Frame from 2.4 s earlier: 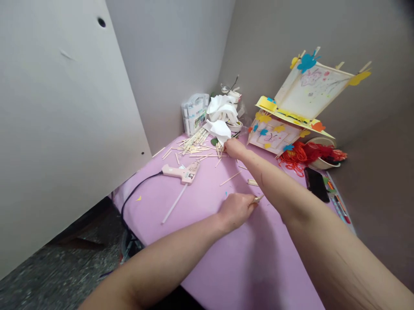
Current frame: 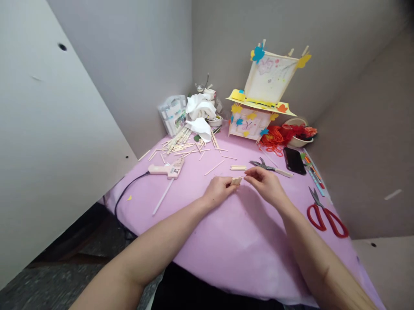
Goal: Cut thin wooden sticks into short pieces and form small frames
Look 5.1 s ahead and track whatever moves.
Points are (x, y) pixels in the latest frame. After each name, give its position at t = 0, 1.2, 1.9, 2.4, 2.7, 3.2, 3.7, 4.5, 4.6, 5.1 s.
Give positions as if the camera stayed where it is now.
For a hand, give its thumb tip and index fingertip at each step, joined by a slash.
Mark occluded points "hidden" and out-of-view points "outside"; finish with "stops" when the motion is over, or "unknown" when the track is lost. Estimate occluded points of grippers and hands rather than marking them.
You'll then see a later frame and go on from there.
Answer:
short wooden stick: hidden hidden hidden (203, 132) (254, 165) (241, 181) (242, 180) (243, 181) stops
left hand: (237, 186)/(235, 192) (235, 184)/(233, 192) (235, 185)/(234, 192) (235, 185)/(231, 192) (237, 184)/(233, 191) (239, 185)/(237, 188) (239, 185)/(237, 188) (241, 186)/(237, 189) (240, 186)/(237, 188) (244, 187)/(242, 185)
right hand: (245, 177)/(245, 175) (210, 136)/(205, 139) (192, 148)/(190, 150) (203, 138)/(203, 137) (249, 170)/(250, 171) (240, 187)/(240, 188) (240, 187)/(240, 189) (242, 189)/(241, 190) (243, 188)/(242, 190) (246, 184)/(244, 181)

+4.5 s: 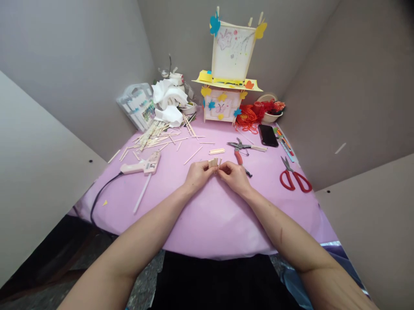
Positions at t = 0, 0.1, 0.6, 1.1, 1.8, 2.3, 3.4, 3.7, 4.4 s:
bundle of short wooden sticks: (215, 163) (215, 164) (213, 167) (221, 180) (219, 169) (218, 169) (216, 178) stops
left hand: (217, 168)/(216, 172) (217, 168)/(216, 171) (220, 168)/(219, 167) (226, 182)/(224, 186) (221, 175)/(220, 179) (219, 178)/(220, 178) (220, 178)/(219, 181) stops
right hand: (219, 170)/(218, 172) (220, 170)/(220, 171) (223, 165)/(222, 163) (218, 173)/(216, 172) (216, 171)/(215, 167) (215, 170)/(215, 172) (212, 169)/(212, 172) (214, 169)/(216, 173) (214, 169)/(217, 173)

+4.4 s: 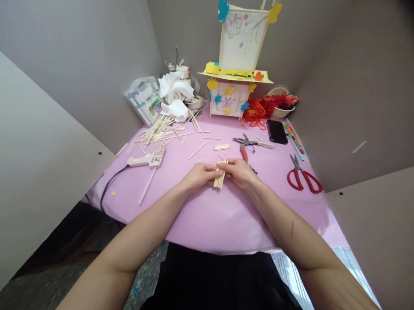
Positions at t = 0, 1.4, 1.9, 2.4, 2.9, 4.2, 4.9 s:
bundle of short wooden sticks: (220, 176) (215, 169) (217, 159) (216, 159) (216, 161) (217, 161) (206, 161)
left hand: (226, 173)/(225, 176) (219, 168)/(219, 171) (216, 164)/(219, 170) (216, 165)/(218, 169) (216, 164)/(218, 170) (213, 166)/(217, 170) (212, 161)/(212, 163)
right hand: (217, 165)/(220, 169) (213, 159)/(215, 165) (214, 159)/(213, 161) (214, 160)/(214, 164) (214, 162)/(215, 163) (216, 162)/(218, 167) (218, 163)/(222, 168)

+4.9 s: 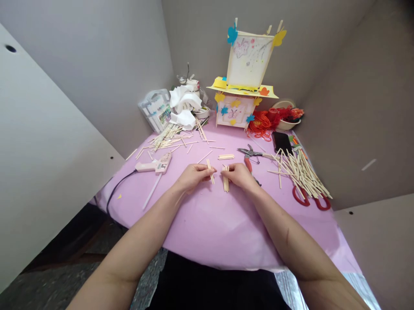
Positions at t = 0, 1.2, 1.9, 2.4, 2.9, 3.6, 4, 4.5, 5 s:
red-handled pruning shears: (248, 160) (248, 160) (248, 160) (248, 158) (273, 139) (192, 229) (207, 220) (229, 219) (196, 258)
bundle of short wooden sticks: (210, 171) (213, 170) (213, 171) (212, 172) (208, 171) (215, 177) (204, 195) (187, 224) (160, 251)
right hand: (222, 173)/(226, 177) (213, 170)/(212, 172) (213, 171)/(212, 172) (242, 164)/(250, 162) (278, 151)/(276, 161) (208, 244)/(201, 206) (208, 236)/(206, 201) (242, 237)/(222, 212) (213, 270)/(187, 245)

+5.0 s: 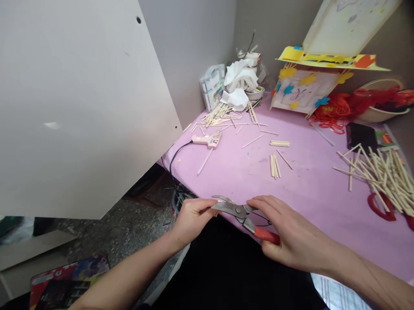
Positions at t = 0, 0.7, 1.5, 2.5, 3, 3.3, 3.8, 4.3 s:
red-handled pruning shears: (251, 220) (243, 223) (241, 223) (240, 200) (248, 205) (314, 164) (316, 153) (322, 154)
bundle of short wooden sticks: (218, 205) (214, 206) (213, 207) (207, 213) (209, 211) (232, 196) (261, 152) (264, 149)
left hand: (219, 208)/(226, 205) (215, 210)/(221, 206) (214, 211)/(222, 207) (211, 210)/(212, 209) (214, 209)/(214, 208) (239, 195)/(236, 195) (270, 150)/(265, 151) (265, 154)/(261, 156)
right hand: (269, 234)/(246, 207) (265, 239)/(239, 210) (261, 237)/(237, 217) (253, 218)/(237, 200) (261, 221)/(244, 203) (303, 183)/(303, 165) (305, 153)/(322, 153) (302, 151)/(303, 145)

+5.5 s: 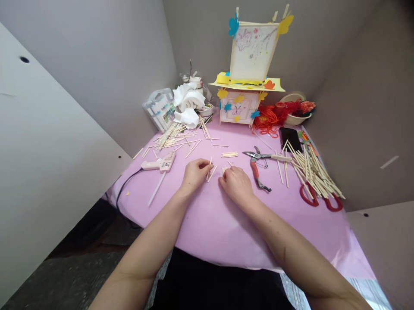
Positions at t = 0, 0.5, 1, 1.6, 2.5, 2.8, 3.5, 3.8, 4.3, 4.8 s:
red-handled pruning shears: (255, 166) (255, 166) (255, 166) (255, 166) (255, 166) (255, 166) (255, 165) (254, 165) (280, 189) (195, 245)
bundle of short wooden sticks: (210, 168) (204, 167) (219, 177) (221, 178) (220, 177) (221, 177) (221, 178) (221, 178) (208, 167) (207, 188)
small bunch of short wooden sticks: (224, 173) (221, 173) (222, 176) (223, 178) hidden hidden (231, 179) stops
left hand: (214, 166)/(214, 166) (209, 165)/(208, 165) (222, 176)/(223, 173) (221, 180)/(224, 178) (220, 183)/(225, 182) (221, 183)/(225, 181) (223, 182)/(226, 184) (222, 182)/(225, 183) (211, 165)/(211, 165) (213, 186)/(211, 185)
right hand: (223, 177)/(224, 178) (227, 177)/(225, 178) (221, 177)/(220, 179) (226, 180)/(221, 179) (221, 179)/(220, 180) (221, 178)/(220, 179) (247, 172)/(256, 168) (257, 171)/(258, 169) (292, 215)/(299, 223) (198, 275)/(190, 219)

